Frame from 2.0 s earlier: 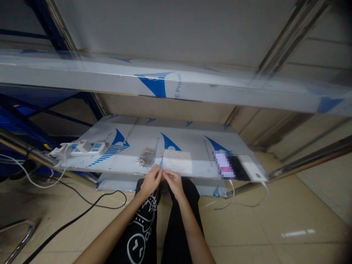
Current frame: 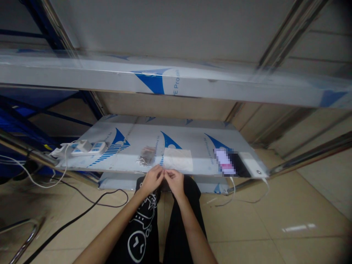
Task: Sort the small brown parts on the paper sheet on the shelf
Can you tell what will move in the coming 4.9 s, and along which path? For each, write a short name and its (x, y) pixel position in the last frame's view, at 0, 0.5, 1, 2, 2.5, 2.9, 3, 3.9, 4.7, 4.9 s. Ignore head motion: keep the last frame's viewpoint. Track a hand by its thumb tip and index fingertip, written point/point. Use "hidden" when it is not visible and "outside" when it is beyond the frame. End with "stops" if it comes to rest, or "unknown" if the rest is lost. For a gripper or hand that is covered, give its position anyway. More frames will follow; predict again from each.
small clear plastic bag: (164, 175) (165, 176) (167, 172) (166, 169) (180, 155) (183, 158) (183, 159) (181, 159) (171, 172) (168, 171)
left hand: (164, 171)/(163, 177) (162, 171)/(162, 176) (164, 172)/(165, 176) (159, 171)/(164, 174) (160, 169)/(160, 173) (162, 168)/(162, 173) (162, 168)/(163, 173) (159, 169)/(161, 173) (163, 173)/(168, 169) (161, 169)/(164, 171)
right hand: (165, 172)/(163, 172) (169, 171)/(167, 172) (168, 172)/(170, 163) (174, 167)/(172, 163) (187, 155)/(189, 153) (190, 155)/(192, 154) (189, 155)/(192, 153) (186, 157)/(189, 155) (175, 163)/(175, 159) (173, 166)/(172, 162)

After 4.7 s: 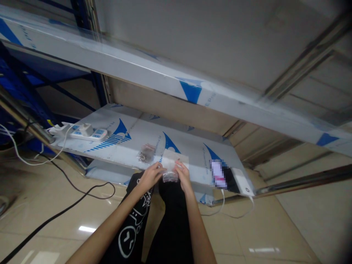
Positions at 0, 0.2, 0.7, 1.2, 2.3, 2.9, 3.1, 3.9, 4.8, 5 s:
left hand: (163, 173)/(167, 170) (162, 169)/(163, 171) (164, 169)/(163, 174) (159, 165)/(160, 167) (161, 167)/(163, 167) stops
right hand: (176, 165)/(175, 162) (173, 168)/(171, 165) (175, 167)/(173, 165) (173, 168)/(171, 168) (172, 167)/(171, 168) (172, 168)/(171, 168) (170, 169)/(170, 169) (167, 170)/(167, 170) (170, 169)/(168, 169) (170, 169)/(169, 170)

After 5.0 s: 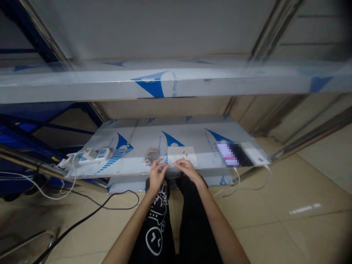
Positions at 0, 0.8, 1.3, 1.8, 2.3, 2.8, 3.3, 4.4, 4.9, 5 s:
small clear plastic bag: (172, 169) (168, 171) (175, 158) (164, 161) (163, 160) (162, 159) hidden hidden hidden hidden
small clear plastic bag: hidden hidden hidden hidden hidden (153, 157) (153, 160) (170, 161) stops
left hand: (166, 166)/(167, 166) (165, 165)/(165, 167) (156, 165)/(154, 161) (155, 167)/(155, 166) (154, 169)/(156, 166) (153, 169)/(155, 164) (153, 171)/(154, 166) (166, 172)/(171, 162) (169, 169)/(171, 160) (168, 168)/(169, 158)
right hand: (175, 165)/(175, 166) (172, 170)/(172, 169) (180, 159)/(180, 156) (169, 162)/(168, 156) (167, 163)/(166, 154) (165, 163)/(167, 152) (169, 162)/(169, 153) (172, 169)/(174, 156) (178, 158)/(177, 160) (178, 159)/(178, 161)

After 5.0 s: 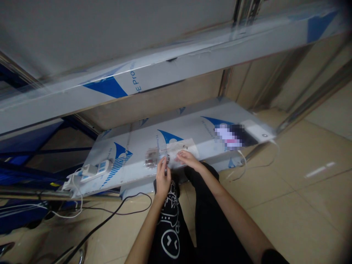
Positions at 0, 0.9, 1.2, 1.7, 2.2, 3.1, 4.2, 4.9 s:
small clear plastic bag: (172, 161) (173, 167) (173, 168) (172, 170) (170, 171) (167, 170) stops
left hand: (168, 167)/(167, 157) (174, 168)/(175, 169) (171, 167)/(173, 170) (169, 168)/(171, 173) (167, 168)/(170, 172) (164, 169)/(166, 173) (164, 168)/(165, 168) (165, 167)/(166, 167)
right hand: (176, 155)/(178, 157) (174, 161)/(173, 164) (173, 165)/(171, 166) (173, 169)/(169, 166) (171, 170)/(167, 167) (167, 168)/(164, 167) (165, 166)/(163, 166) unknown

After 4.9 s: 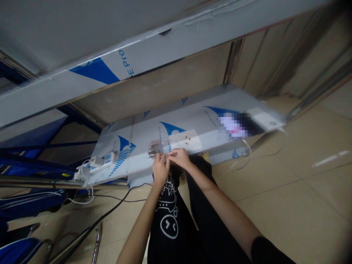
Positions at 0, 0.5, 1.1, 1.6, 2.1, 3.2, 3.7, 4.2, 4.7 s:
small clear plastic bag: (169, 159) (169, 158) (169, 157) (168, 159) (171, 159) (174, 157) (172, 161) (188, 143) (192, 139)
left hand: (168, 158)/(168, 158) (167, 158)/(168, 159) (167, 157)/(169, 158) (168, 159)/(169, 162) (172, 165)/(170, 148) (172, 159)/(169, 153) (176, 161)/(171, 157) (182, 158)/(175, 148) (176, 157)/(176, 152)

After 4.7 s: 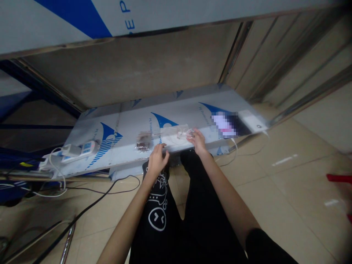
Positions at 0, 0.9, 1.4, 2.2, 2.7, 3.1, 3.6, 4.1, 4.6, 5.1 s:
small clear plastic bag: (184, 133) (179, 135) (177, 135) (166, 148) (165, 150) (165, 152) (165, 151) (164, 152) stops
left hand: (167, 151)/(167, 146) (162, 152)/(163, 150) (159, 152)/(160, 150) (163, 152)/(163, 144) (159, 150)/(161, 150) (158, 150)/(160, 149) stops
right hand: (192, 133)/(192, 128) (185, 134)/(186, 128) (183, 135)/(184, 129) (172, 146)/(169, 142) (168, 145)/(166, 145) (168, 146)/(166, 145) (169, 143)/(167, 143) (168, 144)/(167, 144) (167, 145)/(166, 145) (164, 147)/(165, 147)

